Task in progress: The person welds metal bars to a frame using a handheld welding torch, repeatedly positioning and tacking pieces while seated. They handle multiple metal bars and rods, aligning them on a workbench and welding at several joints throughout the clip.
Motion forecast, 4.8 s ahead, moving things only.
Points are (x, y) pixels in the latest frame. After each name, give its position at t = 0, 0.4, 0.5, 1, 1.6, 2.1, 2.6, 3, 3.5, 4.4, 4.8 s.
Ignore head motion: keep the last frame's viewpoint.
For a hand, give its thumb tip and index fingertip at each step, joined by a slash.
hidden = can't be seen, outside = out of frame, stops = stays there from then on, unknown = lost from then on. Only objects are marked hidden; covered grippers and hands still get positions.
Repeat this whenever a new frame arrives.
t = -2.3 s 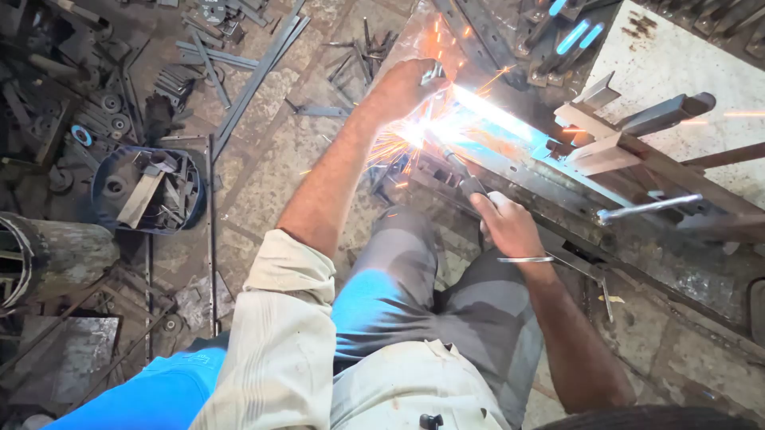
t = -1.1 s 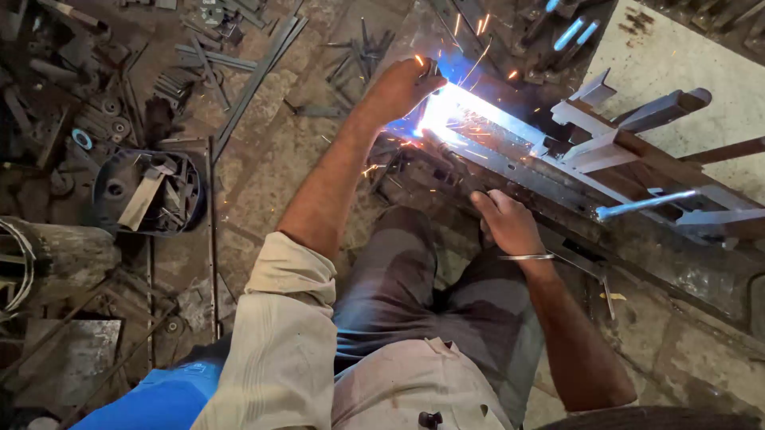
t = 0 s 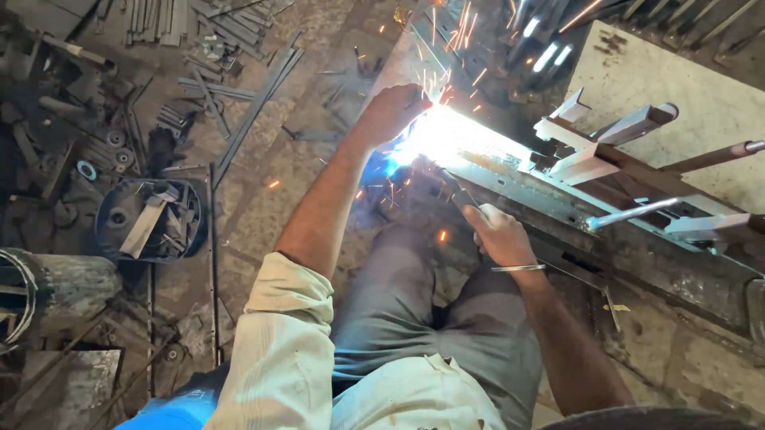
handheld welding torch: (461, 198) (468, 194) (470, 193) (467, 192) (470, 192) (465, 192) (464, 191) (480, 202) (529, 248) (542, 294) (540, 296)
flat steel bar with two end rods: (502, 184) (499, 184) (500, 186) (500, 184) (499, 184) (498, 182) (498, 181) (501, 183) (491, 172) (503, 173) (521, 177)
left hand: (429, 105)/(420, 107) (430, 106)/(417, 106) (430, 107)/(416, 109) (430, 104)/(422, 109) (430, 104)/(420, 105) (430, 103)/(426, 103) (429, 99)/(426, 97) (428, 100)/(418, 100) (429, 98)/(413, 102) (445, 80)/(424, 108) (459, 107)/(428, 124)
right hand: (468, 207)/(475, 229) (475, 202)/(475, 216) (476, 202)/(478, 224) (476, 203)/(482, 219) (478, 203)/(483, 223) (473, 202)/(475, 226) (473, 200)/(473, 225) (489, 209)/(489, 226) (536, 272)/(532, 281) (543, 318)/(543, 306) (532, 317)/(544, 314)

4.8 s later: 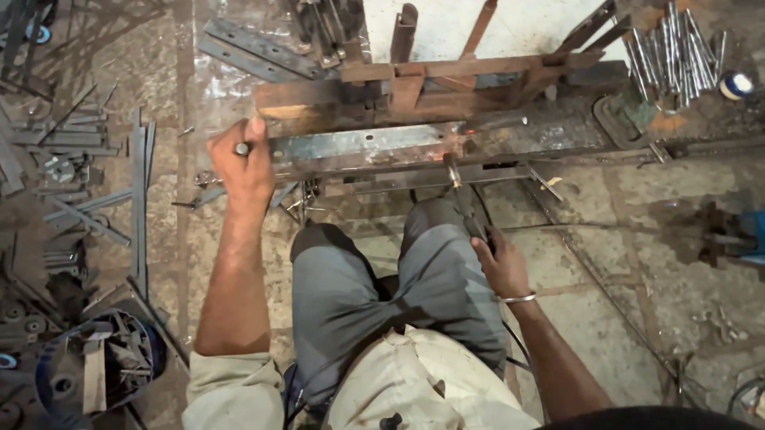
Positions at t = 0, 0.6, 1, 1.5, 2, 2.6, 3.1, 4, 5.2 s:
handheld welding torch: (471, 217) (465, 206) (460, 202) (457, 199) (454, 201) (455, 206) (456, 204) (457, 209) (459, 212)
left hand: (259, 119)/(252, 148) (258, 127)/(252, 154) (263, 130)/(253, 159) (274, 136)/(254, 166) (267, 137)/(254, 168) (266, 136)/(251, 165) (265, 135)/(256, 162) (262, 131)/(249, 162) (247, 126)/(249, 151)
right hand: (474, 241)/(485, 230) (466, 230)/(482, 222) (461, 225)/(477, 226) (457, 220)/(472, 216) (456, 220)/(466, 219) (456, 228)/(471, 228) (458, 224)/(468, 221) (459, 226)/(465, 226) (460, 229)/(465, 228)

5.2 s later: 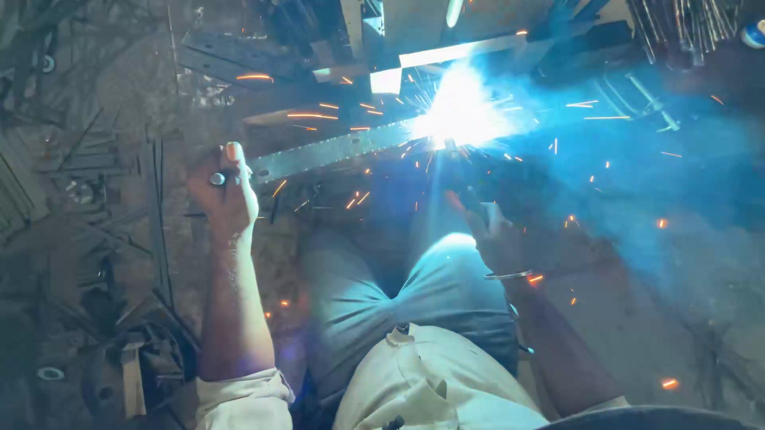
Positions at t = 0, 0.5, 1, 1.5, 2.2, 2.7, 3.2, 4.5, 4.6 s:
handheld welding torch: (469, 195) (468, 194) (469, 195) (476, 195) (474, 193) (474, 194) (452, 203) (433, 190) (430, 192)
left hand: (230, 148)/(239, 170) (228, 150)/(235, 176) (225, 150)/(236, 178) (222, 157)/(231, 189) (218, 153)/(234, 184) (209, 148)/(224, 178) (213, 122)/(230, 126) unknown
right hand: (471, 212)/(477, 210) (470, 211)/(477, 209) (471, 211)/(477, 212) (477, 211)/(481, 208) (471, 210)/(479, 208) (475, 210)/(479, 205) (463, 222)/(469, 206) (447, 203)/(457, 185) (446, 204)/(456, 186)

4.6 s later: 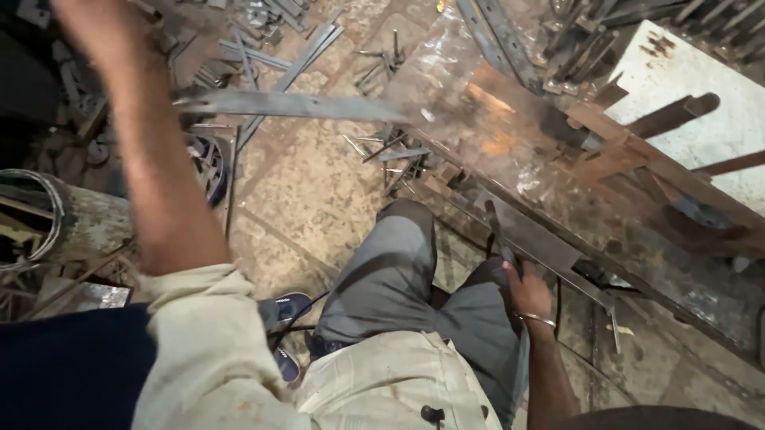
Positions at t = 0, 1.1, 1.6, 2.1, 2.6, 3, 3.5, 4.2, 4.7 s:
flat steel bar with two end rods: hidden hidden outside outside outside outside outside (532, 122) (505, 153)
right hand: (507, 264)/(522, 260) (504, 259)/(520, 262) (501, 253)/(517, 251) (502, 247)/(514, 254) (497, 249)/(515, 252) (499, 247)/(512, 258) (490, 247)/(505, 251) (494, 256)/(512, 253) (494, 257)/(513, 254)

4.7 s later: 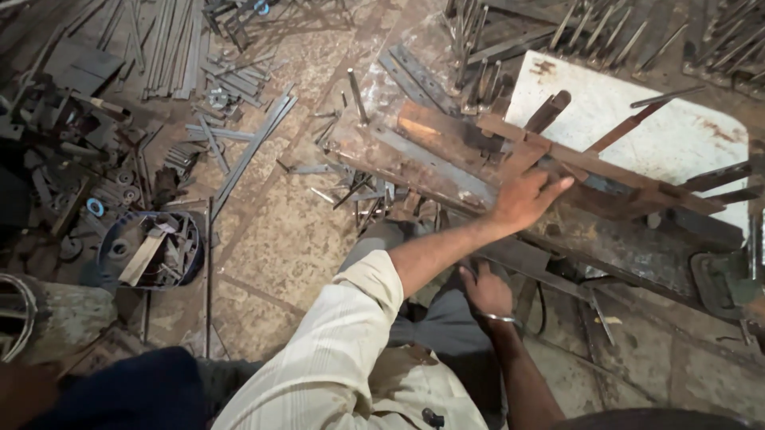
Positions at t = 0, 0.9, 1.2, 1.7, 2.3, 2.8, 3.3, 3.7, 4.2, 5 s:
handheld welding torch: (467, 264) (466, 272) (463, 272) (470, 280) (470, 278) (473, 287) (469, 277) (473, 280) (469, 279) (510, 292)
flat steel bar with two end rods: (435, 165) (442, 169) (429, 163) (426, 164) (436, 169) (428, 167) (497, 176) (517, 206) (439, 164) (471, 183)
left hand: (569, 181)/(556, 184) (369, 100)/(342, 84) (345, 85)/(346, 94) (324, 100)/(334, 106) (364, 114)/(337, 104) (544, 208)/(531, 200) (514, 36)/(509, 84) (588, 150)/(525, 165) (435, 53)/(422, 55) (392, 114)/(385, 133)
right hand: (463, 268)/(482, 262) (463, 280)/(480, 269) (468, 290)/(483, 273) (473, 305)/(488, 285) (471, 302)/(488, 288) (472, 300)/(487, 285) (470, 296)/(483, 282) (472, 298)/(488, 284) (469, 297)/(483, 283) (510, 311)/(520, 306)

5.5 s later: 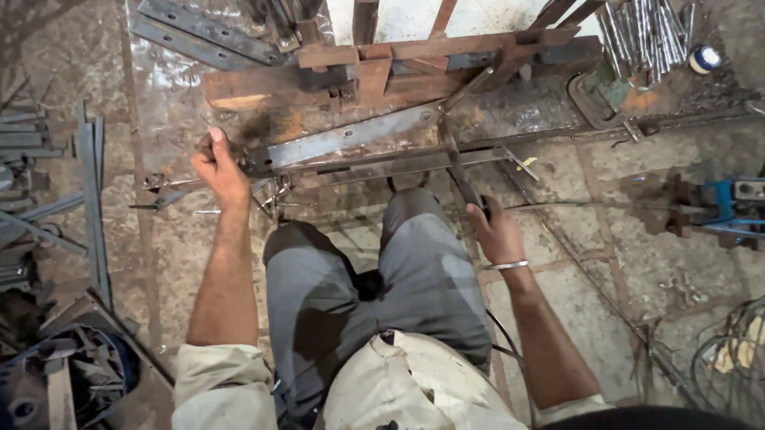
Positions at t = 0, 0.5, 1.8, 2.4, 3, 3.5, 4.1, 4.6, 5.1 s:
handheld welding torch: (466, 189) (462, 185) (348, 191) (337, 188) (334, 188) (334, 188) (333, 190) (340, 189) (330, 196)
flat steel bar with two end rods: (347, 136) (352, 141) (356, 149) (347, 149) stops
left hand: (214, 135)/(221, 146) (225, 126)/(238, 150) (235, 111)/(221, 116) (235, 112)/(222, 117) (235, 109)/(225, 117) (235, 111)/(225, 118) (235, 111)/(226, 116) (237, 110)/(225, 114) (239, 107)/(226, 100)
right hand: (471, 206)/(481, 199) (463, 205)/(469, 207) (362, 204)/(380, 202) (351, 199)/(369, 196) (347, 199)/(366, 195) (345, 200)/(366, 200) (348, 207)/(354, 203) (348, 198)/(365, 201) (338, 204)/(360, 212)

